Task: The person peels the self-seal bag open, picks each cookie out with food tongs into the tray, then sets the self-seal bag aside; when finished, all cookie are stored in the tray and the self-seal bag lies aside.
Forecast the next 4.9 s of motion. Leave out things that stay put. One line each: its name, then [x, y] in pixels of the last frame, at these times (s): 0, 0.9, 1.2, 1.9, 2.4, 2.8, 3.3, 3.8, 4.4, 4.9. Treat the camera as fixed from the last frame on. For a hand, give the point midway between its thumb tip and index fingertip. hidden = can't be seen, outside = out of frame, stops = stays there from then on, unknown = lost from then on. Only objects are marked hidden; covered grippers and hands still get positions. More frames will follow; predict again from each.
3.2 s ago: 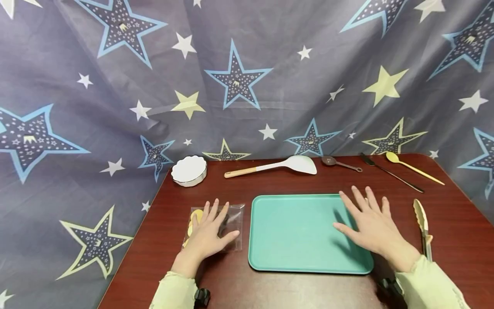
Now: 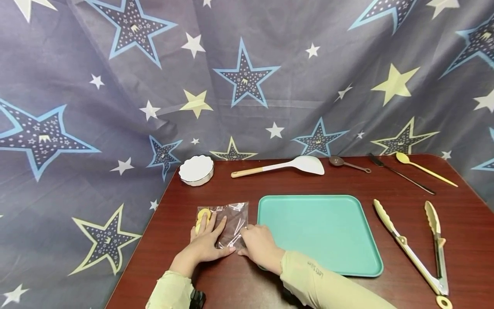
right hand: [236, 244] [243, 244] [240, 250] [237, 245] [241, 245] [244, 242] [238, 245] [242, 242] [244, 242] [246, 240]

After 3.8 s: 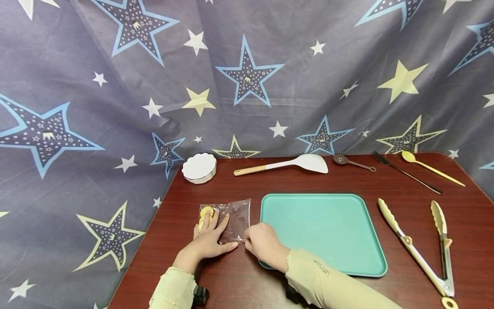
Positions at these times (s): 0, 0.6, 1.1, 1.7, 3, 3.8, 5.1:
right hand: [245, 241] [246, 240] [249, 239] [252, 238] [249, 233] [255, 229] [246, 218]

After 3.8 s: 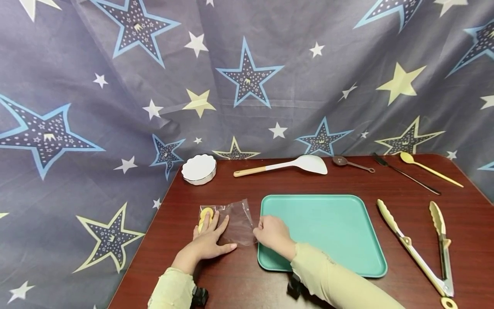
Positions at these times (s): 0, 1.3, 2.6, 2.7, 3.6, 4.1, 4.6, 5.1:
right hand: [255, 230] [246, 218] [252, 221] stops

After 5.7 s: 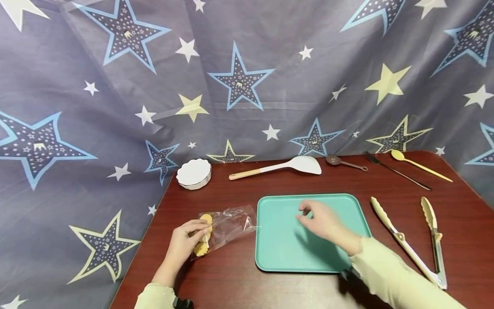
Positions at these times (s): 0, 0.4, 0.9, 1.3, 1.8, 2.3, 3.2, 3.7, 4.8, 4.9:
yellow-tipped metal tongs: [419, 244] [419, 244] [419, 244] [419, 244] [414, 244] [422, 230] [343, 212] [307, 217] [269, 222] [265, 222]
right hand: [294, 214] [347, 209] [402, 222] [421, 243] [420, 259] [429, 240] [350, 214] [314, 218] [271, 221] [268, 221]

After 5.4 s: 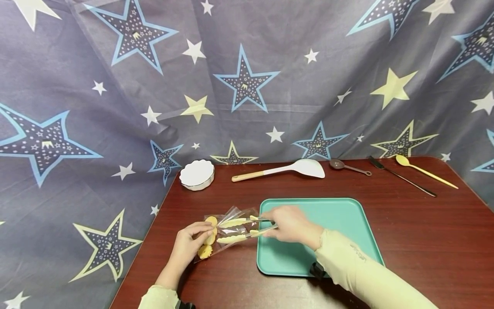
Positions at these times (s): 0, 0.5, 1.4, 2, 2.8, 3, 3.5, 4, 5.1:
yellow-tipped metal tongs: [255, 227] [247, 231] [247, 231] [247, 234] [267, 226] [275, 225] [311, 213] [318, 214] [301, 218]
small pale yellow cookie: hidden hidden [212, 240] [215, 240] [232, 230] [239, 227] [271, 209] [283, 210] [283, 211]
right hand: [256, 226] [248, 229] [247, 231] [247, 234] [269, 225] [278, 223] [314, 215] [320, 217] [304, 219]

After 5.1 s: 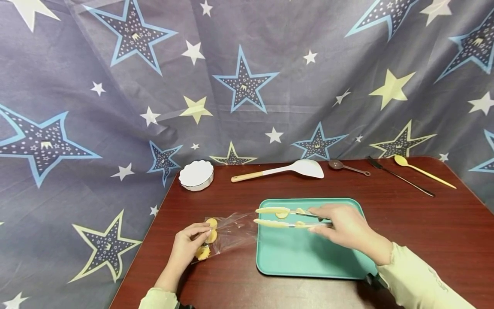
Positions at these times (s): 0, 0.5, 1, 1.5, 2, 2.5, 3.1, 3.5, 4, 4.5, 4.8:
yellow-tipped metal tongs: [300, 218] [281, 223] [277, 220] [275, 224] [255, 229] [243, 231] [244, 234] [254, 231] [280, 224] [319, 214] [338, 212]
round golden yellow cookie: [211, 236] [211, 237] [211, 236] [211, 236] [211, 236] [211, 237] [211, 240] [219, 237] [241, 225] [276, 209] [297, 206]
right hand: [303, 219] [284, 222] [279, 219] [276, 223] [257, 229] [245, 229] [245, 232] [257, 230] [282, 224] [323, 215] [341, 214]

